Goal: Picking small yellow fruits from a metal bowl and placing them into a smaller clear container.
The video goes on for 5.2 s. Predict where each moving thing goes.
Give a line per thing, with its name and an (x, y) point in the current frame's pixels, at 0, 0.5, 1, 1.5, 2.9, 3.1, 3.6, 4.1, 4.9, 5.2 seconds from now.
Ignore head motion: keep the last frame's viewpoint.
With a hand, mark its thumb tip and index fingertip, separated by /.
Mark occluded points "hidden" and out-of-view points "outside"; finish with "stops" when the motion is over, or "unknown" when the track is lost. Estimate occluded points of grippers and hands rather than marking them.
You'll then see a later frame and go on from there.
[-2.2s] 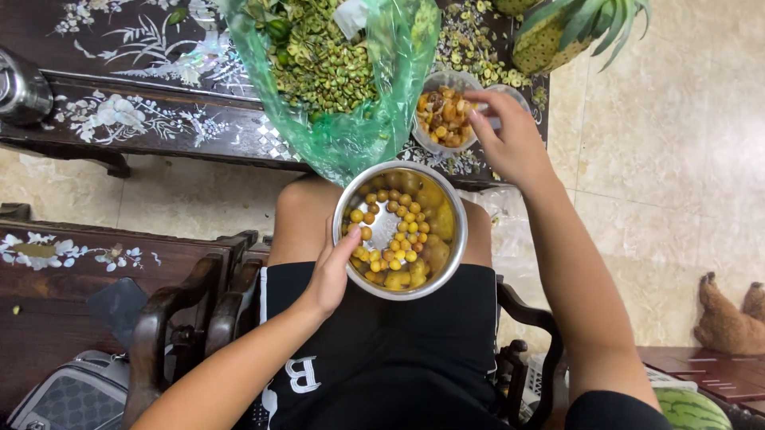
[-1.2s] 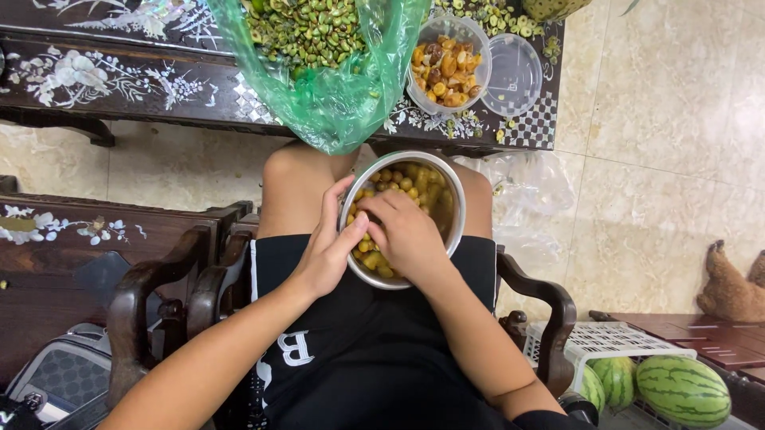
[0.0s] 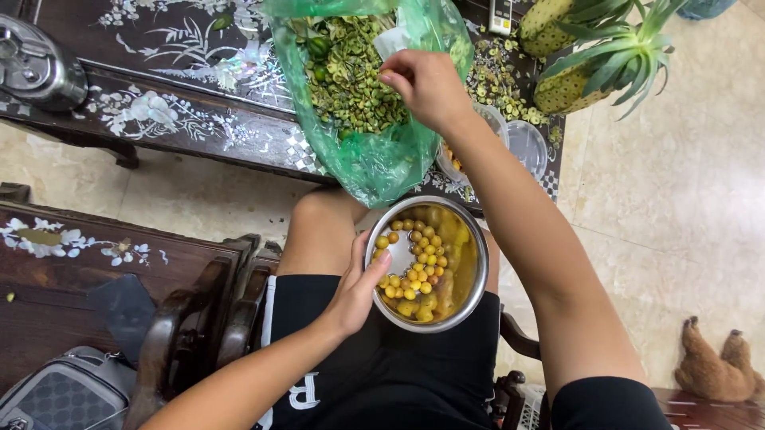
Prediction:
round metal bowl: (427, 264) (427, 262) (426, 261) (428, 260) (430, 260) (429, 259) (427, 256) (430, 263) (440, 279) (436, 270)
small yellow fruit: (388, 73) (380, 73) (390, 71) (395, 75) (416, 77) (421, 77) (495, 95) hidden hidden hidden
left hand: (383, 254)/(379, 228) (381, 254)/(380, 228) (378, 252)/(381, 229) (380, 252)/(384, 228) (384, 251)/(389, 228) (383, 250)/(388, 228) (383, 249)/(389, 226) (389, 256)/(388, 225) (406, 266)/(402, 233) (401, 263)/(400, 231)
right hand: (382, 76)/(385, 69) (378, 76)/(382, 67) (389, 80)/(386, 60) (393, 80)/(394, 75) (420, 59)/(415, 74) (422, 57)/(419, 79) (488, 101)/(491, 92) (418, 290)/(417, 253) (405, 305)/(409, 283) (425, 287)/(423, 266)

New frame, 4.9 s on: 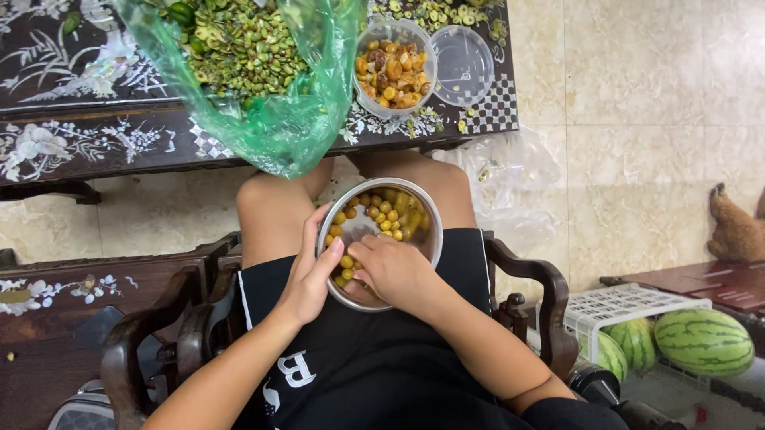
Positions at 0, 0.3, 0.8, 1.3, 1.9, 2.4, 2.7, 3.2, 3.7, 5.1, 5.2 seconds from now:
round metal bowl: (379, 244) (374, 235) (352, 220) (351, 224) (352, 224) (349, 221) (346, 219) (344, 217) (351, 226) (342, 224) (342, 224)
small yellow fruit: hidden hidden (359, 183) (262, 24) (263, 21) (254, 19) (341, 52) hidden hidden hidden hidden
left hand: (335, 240)/(332, 206) (329, 238)/(329, 204) (303, 227)/(309, 200) (296, 229)/(301, 201) (297, 230)/(301, 200) (294, 227)/(301, 199) (290, 226)/(298, 199) (296, 226)/(293, 194) (305, 227)/(301, 195) (292, 223)/(297, 196) (292, 223)/(297, 196)
right hand: (354, 278)/(354, 254) (360, 256)/(352, 236) (365, 187)/(356, 168) (265, 33)/(260, 9) (263, 28)/(261, 18) (258, 28)/(248, 14) (339, 57)/(337, 51) (346, 245)/(338, 222) (354, 260)/(359, 252) (239, 18)/(244, 15) (243, 15)/(247, 12)

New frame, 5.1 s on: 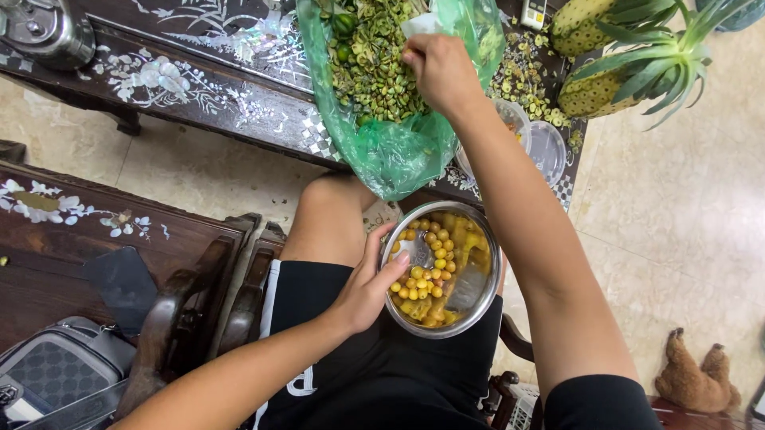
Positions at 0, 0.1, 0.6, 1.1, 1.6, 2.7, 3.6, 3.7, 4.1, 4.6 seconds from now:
small yellow fruit: (406, 51) (409, 51) (414, 44) (416, 56) (420, 60) hidden hidden hidden hidden hidden
small yellow fruit: hidden hidden hidden hidden hidden hidden (405, 44) (395, 38) (408, 47) (475, 92)
left hand: (402, 254)/(397, 226) (402, 254)/(397, 225) (402, 255)/(398, 226) (400, 254)/(395, 226) (400, 255)/(395, 227) (402, 258)/(393, 221) (389, 248)/(385, 222) stops
right hand: (406, 54)/(409, 52) (409, 52)/(413, 51) (411, 52)/(408, 35) (419, 59)/(413, 57) (421, 63)/(420, 52) (407, 286)/(415, 260) (401, 49)/(406, 43) (392, 42)/(398, 39) (404, 51)/(411, 41) (468, 98)/(471, 97)

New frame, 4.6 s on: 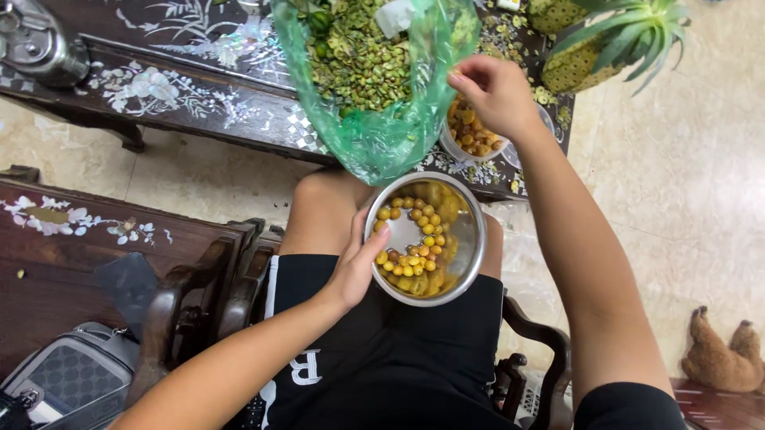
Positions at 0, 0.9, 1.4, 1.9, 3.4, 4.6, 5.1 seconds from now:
small yellow fruit: hidden hidden hidden (433, 93) (388, 47) hidden hidden
left hand: (382, 228)/(380, 204) (383, 226)/(381, 201) (396, 236)/(388, 202) (375, 225)/(378, 205) (375, 227)/(374, 207) (377, 228)/(373, 202) (393, 238)/(382, 206)
right hand: (449, 79)/(453, 79) (450, 204)/(445, 189) (391, 270)/(394, 243) (431, 106)/(431, 94) (384, 50)/(387, 49) (444, 232)/(440, 212) (407, 274)/(405, 249)

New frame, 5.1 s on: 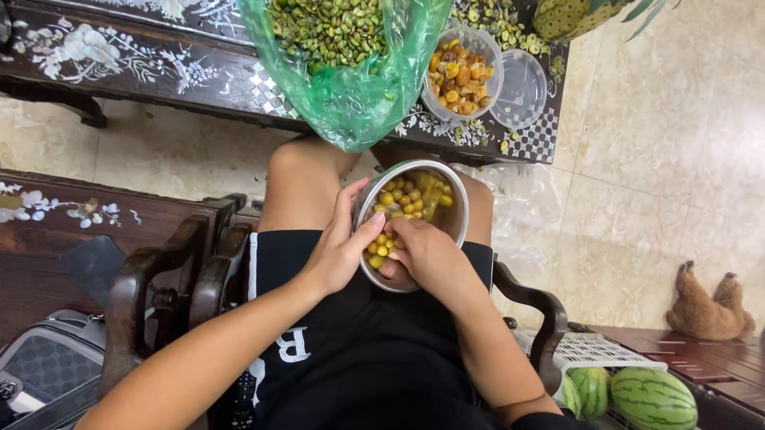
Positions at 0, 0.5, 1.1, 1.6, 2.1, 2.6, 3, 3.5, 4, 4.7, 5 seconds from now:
small yellow fruit: hidden hidden (377, 38) (358, 6) outside outside (469, 32) hidden hidden hidden hidden
small yellow fruit: hidden hidden hidden hidden hidden hidden hidden hidden hidden (413, 126) (353, 9)
left hand: (376, 216)/(366, 182) (372, 214)/(360, 178) (361, 213)/(358, 187) (362, 213)/(357, 189) (360, 213)/(357, 188) (360, 212)/(357, 187) (358, 212)/(357, 186) (366, 213)/(359, 179) (377, 218)/(365, 181) (357, 210)/(353, 181) (355, 214)/(352, 188)
right hand: (395, 254)/(391, 227) (390, 244)/(391, 228) (385, 44)/(383, 24) (355, 6)/outside outside outside (467, 30)/(471, 26) (394, 252)/(389, 224) (392, 243)/(396, 224) (415, 129)/(410, 112) (354, 11)/outside

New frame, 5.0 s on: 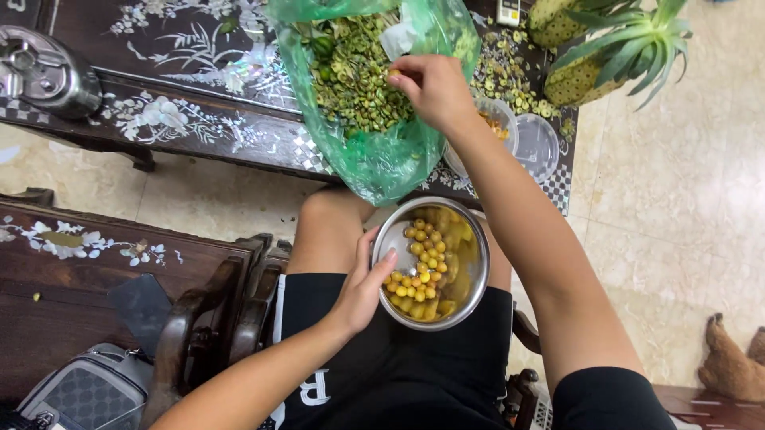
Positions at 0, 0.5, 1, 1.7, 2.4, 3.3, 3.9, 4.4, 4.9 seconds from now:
small yellow fruit: (393, 74) (392, 59) (394, 78) (402, 78) (468, 79) hidden hidden hidden hidden
small yellow fruit: hidden hidden hidden hidden hidden hidden (425, 255) (421, 91) (396, 69)
left hand: (389, 253)/(385, 227) (387, 252)/(384, 229) (387, 252)/(385, 228) (387, 252)/(386, 228) (387, 250)/(384, 227) (410, 262)/(394, 223) (398, 253)/(390, 223) (385, 247)/(381, 222) (381, 248)/(379, 224)
right hand: (394, 76)/(396, 65) (392, 63)/(394, 57) (395, 81)/(400, 78) (399, 77)/(400, 69) (467, 78)/(467, 73) (420, 264)/(432, 236) (431, 261)/(425, 242) (418, 106)/(419, 82) (389, 75)/(399, 69)

